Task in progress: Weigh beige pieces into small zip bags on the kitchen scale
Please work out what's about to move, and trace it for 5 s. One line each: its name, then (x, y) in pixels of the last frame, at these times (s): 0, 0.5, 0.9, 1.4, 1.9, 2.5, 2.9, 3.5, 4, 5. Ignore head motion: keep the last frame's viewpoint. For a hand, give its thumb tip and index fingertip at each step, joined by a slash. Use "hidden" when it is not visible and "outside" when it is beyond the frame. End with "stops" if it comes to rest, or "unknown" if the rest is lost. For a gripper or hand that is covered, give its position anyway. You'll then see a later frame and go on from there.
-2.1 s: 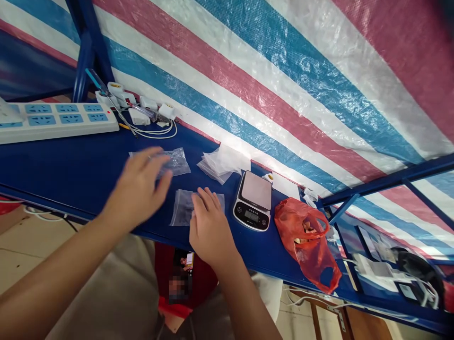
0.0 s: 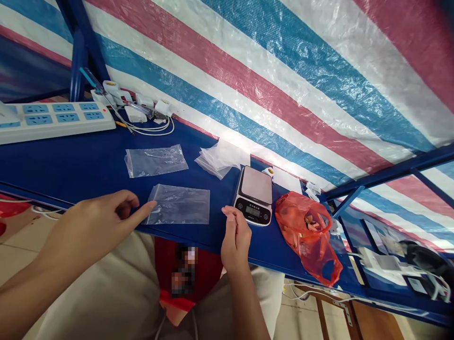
clear zip bag: (179, 205) (192, 192) (231, 149) hidden hidden hidden hidden hidden hidden hidden
clear zip bag: (156, 161) (156, 161) (156, 161) (156, 161) (168, 175) (196, 205) stops
left hand: (155, 204)/(132, 216) (175, 182)/(166, 187) (221, 128)/(207, 142) (199, 140)/(184, 139) (159, 181)/(158, 178) (182, 210)/(187, 186) (178, 188)/(189, 164) (181, 204)/(192, 186) (189, 214)/(201, 193) (179, 210)/(190, 188)
right hand: (233, 217)/(224, 210) (244, 220)/(232, 217) (250, 225)/(237, 224) (247, 225)/(236, 224) (245, 226)/(235, 223) (245, 226)/(234, 224) (243, 227)/(233, 225) (174, 203)/(192, 184) (191, 203)/(202, 184) (203, 207)/(210, 188)

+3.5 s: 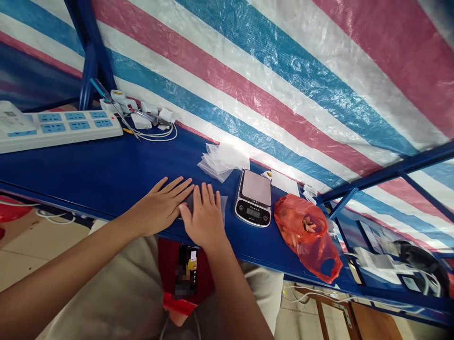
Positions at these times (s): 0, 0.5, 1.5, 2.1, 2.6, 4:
clear zip bag: (195, 206) (198, 205) (198, 205) (204, 197) (236, 151) hidden
left hand: (185, 205)/(196, 188) (194, 215)/(204, 194) (184, 211)/(193, 190) (191, 182)/(182, 174) (224, 131)/(212, 137) (298, 273)/(278, 258)
right hand: (180, 204)/(195, 186) (195, 204)/(205, 187) (207, 207)/(213, 190) (289, 233)/(279, 229) (288, 232)/(278, 230) (315, 259)/(341, 267)

